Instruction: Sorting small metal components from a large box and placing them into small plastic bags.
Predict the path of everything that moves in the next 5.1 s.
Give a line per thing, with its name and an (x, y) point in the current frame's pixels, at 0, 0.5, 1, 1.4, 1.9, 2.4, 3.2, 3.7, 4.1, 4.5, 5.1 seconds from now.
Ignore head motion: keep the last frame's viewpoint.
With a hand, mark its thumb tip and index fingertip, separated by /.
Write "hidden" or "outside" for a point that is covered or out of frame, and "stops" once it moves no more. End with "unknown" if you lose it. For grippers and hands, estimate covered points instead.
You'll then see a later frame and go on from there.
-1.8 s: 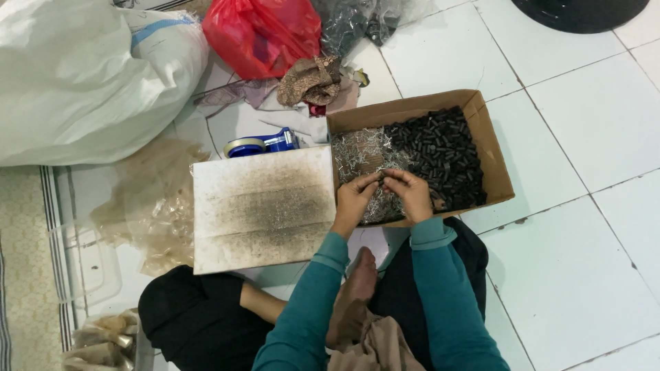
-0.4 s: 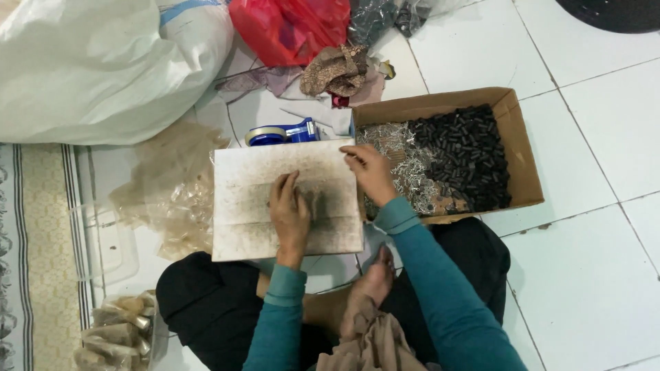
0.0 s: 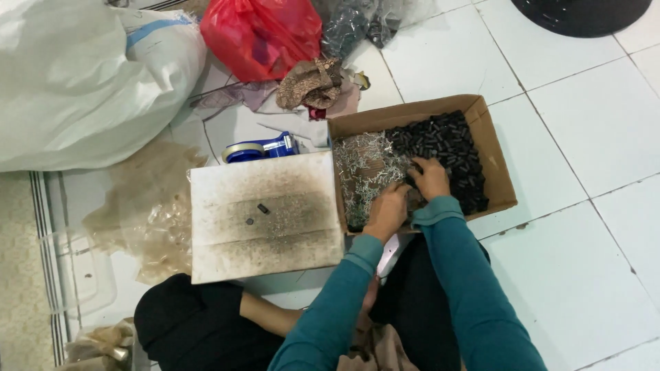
small black cylinder: hidden hidden (421, 175) (420, 182) (417, 184) (415, 186) (381, 188) (272, 219) (273, 219) (258, 229) (256, 231)
small metal washer: hidden hidden hidden hidden (391, 199) (384, 189) (376, 191) (261, 227) (249, 226) (251, 228) (264, 218)
left hand: (405, 199)/(410, 189) (397, 205)/(400, 192) (396, 209)/(397, 194) (394, 206)/(396, 198) (397, 207)/(393, 203) (392, 198)/(393, 190) (377, 197)/(376, 187) (262, 238)/(260, 222) (250, 246)/(238, 221) (247, 245)/(240, 221) (330, 203)/(338, 183)
right hand: (411, 170)/(414, 160) (417, 176)/(417, 171) (421, 174)/(423, 170) (421, 184)/(424, 178) (416, 188)/(417, 181) (416, 190)/(415, 182) (382, 194)/(384, 185) (266, 225)/(264, 218) (268, 229)/(260, 220) (258, 235)/(257, 228) (384, 175)/(381, 169)

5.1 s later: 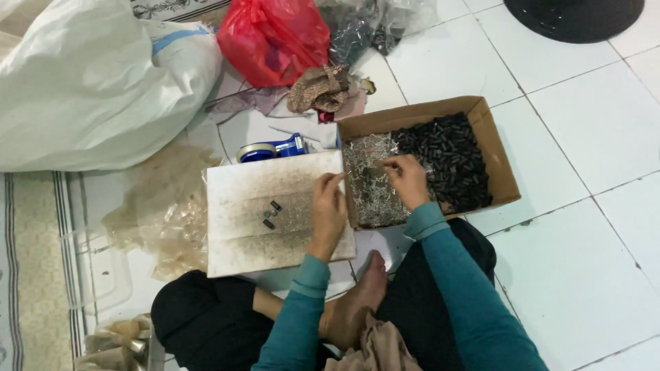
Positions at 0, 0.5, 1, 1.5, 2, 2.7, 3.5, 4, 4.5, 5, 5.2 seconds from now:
small black cylinder: hidden hidden (422, 176) (420, 169) (316, 215) (276, 225) (281, 221) stops
left hand: (338, 195)/(345, 175) (387, 199)/(391, 188) (393, 189)/(398, 185) (393, 179)/(392, 171) (296, 230)/(294, 220) (261, 233)/(255, 221) (390, 177)/(398, 166) (399, 194)/(402, 187) (404, 198)/(410, 193) stops
right hand: (389, 169)/(385, 163) (433, 178)/(433, 176) (425, 175)/(429, 172) (419, 174)/(420, 161) (317, 219)/(311, 208) (273, 229)/(269, 215) (411, 166)/(408, 159) (442, 175)/(442, 173) (435, 172)/(438, 167) (428, 191)/(426, 190) (425, 188)/(425, 188)

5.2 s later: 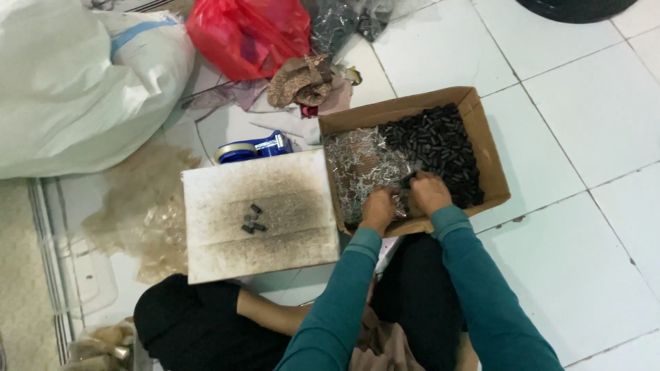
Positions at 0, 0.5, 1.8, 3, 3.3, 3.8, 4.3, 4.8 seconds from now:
small black cylinder: (409, 178) (417, 171) (265, 218) stops
small black cylinder: hidden hidden hidden hidden (410, 187) (353, 188) (268, 215) (270, 212)
left hand: (389, 199)/(397, 193) (342, 217)/(350, 205) (326, 204)/(329, 188) (388, 205)/(393, 200) (388, 203)/(391, 198) (323, 222)/(330, 207) (258, 240)/(241, 221) (273, 223)/(272, 203)
right hand: (417, 187)/(417, 187) (413, 174)/(418, 171) (369, 174)/(362, 168) (415, 200)/(415, 195) (411, 197)/(416, 198) (344, 192)/(351, 190) (263, 227)/(255, 218) (305, 195)/(298, 183)

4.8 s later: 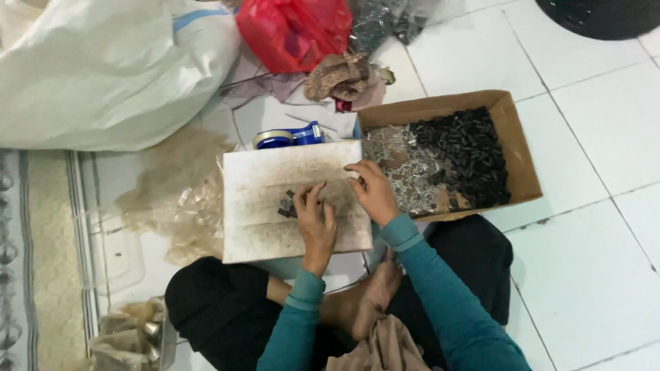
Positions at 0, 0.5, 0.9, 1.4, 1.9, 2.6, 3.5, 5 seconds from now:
small black cylinder: hidden hidden hidden hidden hidden (424, 193) (341, 196) (313, 205)
left hand: (324, 201)/(326, 182) (420, 200)/(423, 195) (417, 201)/(420, 194) (417, 203)/(419, 196) (416, 202)/(419, 197) (424, 193)/(422, 192) (330, 207)/(327, 205) (422, 197)/(422, 199)
right hand: (350, 180)/(346, 168) (448, 185)/(441, 180) (438, 180)/(442, 174) (445, 205)/(447, 206) (447, 205)/(449, 208) (427, 193)/(426, 191) (337, 204)/(339, 189) (455, 191)/(450, 189)

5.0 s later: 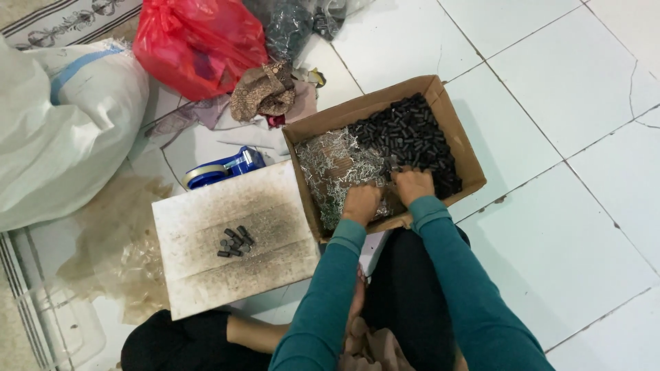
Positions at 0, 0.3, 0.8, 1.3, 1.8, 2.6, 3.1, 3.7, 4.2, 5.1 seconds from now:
small black cylinder: hidden hidden (393, 174) (368, 181) (280, 234) (262, 247) (251, 255) (251, 255) (251, 255) hidden
small black cylinder: hidden hidden hidden hidden hidden hidden hidden hidden (401, 173) (292, 227)
left hand: (369, 198)/(370, 199) (369, 200)/(370, 199) (375, 198)/(372, 187) (369, 193)/(365, 184) (266, 261)/(257, 254) (243, 263)/(236, 257) (384, 196)/(383, 188) (372, 202)/(377, 200) (373, 201)/(377, 196) (274, 246)/(274, 243)
right hand: (400, 184)/(396, 182) (391, 183)/(391, 175) (395, 180)/(394, 169) (373, 185)/(371, 175) (270, 247)/(262, 236) (268, 243)/(258, 237) (404, 176)/(401, 168) (407, 175)/(406, 166) (400, 184)/(401, 179) (285, 239)/(279, 231)

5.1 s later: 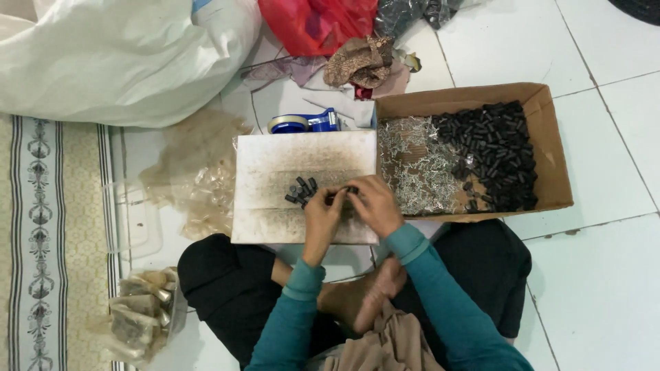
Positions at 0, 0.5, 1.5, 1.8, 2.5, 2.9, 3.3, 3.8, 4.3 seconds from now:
small black cylinder: (351, 190) (323, 193) (325, 194) (325, 194) (325, 194) (325, 194) hidden hidden hidden
small black cylinder: hidden hidden hidden hidden (469, 178) (408, 175) (324, 191) (330, 184) (342, 177)
left hand: (344, 192)/(343, 191) (314, 204)/(313, 195) (449, 199)/(451, 194) (449, 205)/(451, 200) (442, 204)/(450, 195) (381, 219)/(389, 204) (336, 222)/(310, 181) (338, 207)/(320, 174) (447, 202)/(444, 176)
right hand: (350, 193)/(348, 184) (325, 201)/(316, 183) (484, 190)/(483, 193) (480, 185)/(482, 184) (463, 187)/(470, 178) (399, 180)/(408, 171) (322, 198)/(320, 186) (335, 190)/(327, 177) (471, 166)/(473, 160)

